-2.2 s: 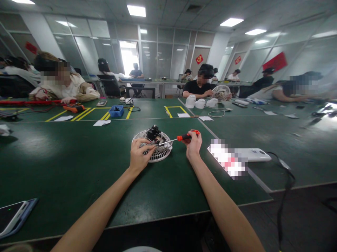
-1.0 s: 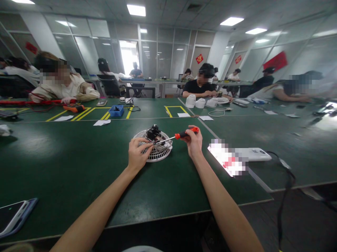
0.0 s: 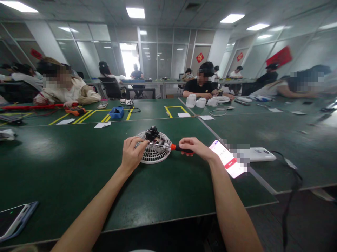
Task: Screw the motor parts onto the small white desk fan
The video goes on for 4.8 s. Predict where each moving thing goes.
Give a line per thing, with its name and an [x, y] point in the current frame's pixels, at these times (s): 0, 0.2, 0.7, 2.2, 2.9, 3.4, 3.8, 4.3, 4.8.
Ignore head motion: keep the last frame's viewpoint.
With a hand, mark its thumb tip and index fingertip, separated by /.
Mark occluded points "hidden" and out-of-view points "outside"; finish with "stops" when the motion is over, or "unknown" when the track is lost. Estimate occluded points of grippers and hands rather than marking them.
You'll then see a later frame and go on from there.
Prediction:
red and black screwdriver: [174, 147] [174, 147] [183, 148] [184, 146] stops
left hand: [145, 144]/[149, 142] [146, 144]/[149, 141] [156, 141]/[159, 137] [157, 139]/[156, 137] stops
right hand: [178, 146]/[179, 148] [178, 149]/[177, 147] [182, 155]/[183, 149] [183, 152]/[187, 149] [184, 145]/[186, 149] [184, 143]/[187, 148] [184, 149]/[189, 147] [185, 152]/[189, 145] [184, 148]/[187, 145]

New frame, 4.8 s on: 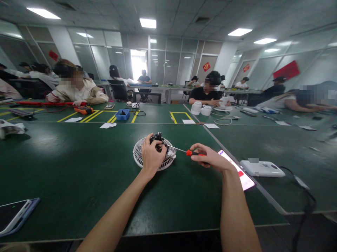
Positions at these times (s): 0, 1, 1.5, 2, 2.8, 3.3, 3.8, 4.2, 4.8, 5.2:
left hand: [162, 145]/[161, 144] [163, 145]/[162, 144] [162, 145]/[162, 144] [162, 145]/[162, 143] [162, 146]/[161, 144] [160, 145]/[157, 144] [156, 140]/[156, 135] [156, 141]/[156, 133] [159, 147]/[156, 135] [160, 148]/[156, 135]
right hand: [189, 156]/[191, 153] [188, 152]/[190, 156] [187, 149]/[190, 159] [187, 154]/[190, 158] [189, 153]/[191, 156] [188, 149]/[191, 159] [187, 150]/[189, 160] [188, 150]/[190, 157] [191, 148]/[192, 147] [193, 149]/[196, 139]

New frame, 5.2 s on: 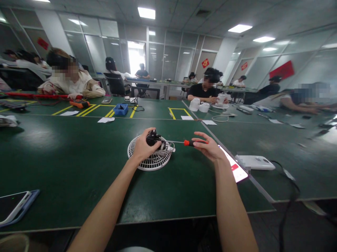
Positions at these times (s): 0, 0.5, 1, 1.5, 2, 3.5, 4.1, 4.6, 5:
red and black screwdriver: [187, 143] [185, 144] [179, 142] [181, 143] [182, 142] [183, 141] [183, 141] [183, 141] [181, 143]
left hand: [159, 142]/[155, 130] [160, 141]/[154, 130] [156, 139]/[148, 128] stops
right hand: [192, 144]/[194, 134] [191, 141]/[190, 135] [187, 137]/[185, 139] [192, 135]/[189, 139] [193, 135]/[189, 138] [193, 138]/[191, 135] [193, 138]/[191, 133] [192, 138]/[189, 136] [191, 136]/[188, 140]

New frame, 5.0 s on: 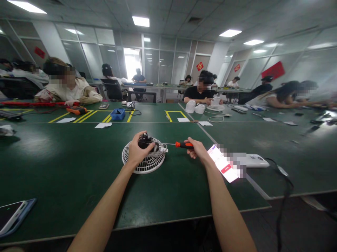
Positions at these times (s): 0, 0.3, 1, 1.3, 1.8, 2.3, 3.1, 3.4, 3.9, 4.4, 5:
right hand: [186, 138]/[184, 141] [188, 140]/[187, 136] [190, 141]/[187, 136] [191, 133]/[188, 134] [189, 137]/[189, 136] [190, 134]/[187, 139] [195, 145]/[192, 134] [194, 146]/[192, 133] [188, 137]/[188, 140] [193, 141]/[191, 136] [192, 138]/[189, 136]

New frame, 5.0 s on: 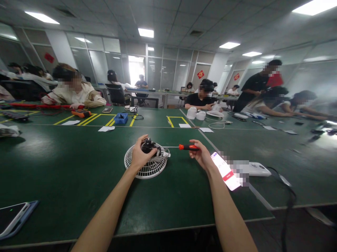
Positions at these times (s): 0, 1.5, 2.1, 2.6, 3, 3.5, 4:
red and black screwdriver: [182, 147] [183, 147] [192, 159] [179, 152] [186, 151] [187, 151] [190, 162]
right hand: [193, 144]/[191, 142] [193, 140]/[194, 148] [192, 138]/[191, 148] [177, 155]/[179, 147] [183, 150]/[186, 150] [183, 150]/[184, 148] [175, 156]/[171, 155]

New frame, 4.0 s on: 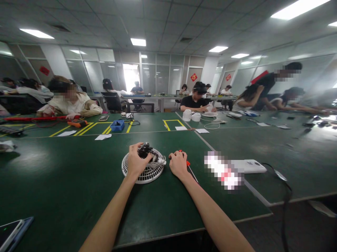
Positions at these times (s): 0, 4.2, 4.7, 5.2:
white fan grille with black motor: [144, 163] [38, 182] [48, 177] [56, 173]
left hand: [149, 153]/[143, 143] [137, 172]/[137, 168] unknown
right hand: [173, 159]/[169, 159] [162, 161]/[164, 156] [164, 159]/[162, 157] [163, 161]/[161, 159]

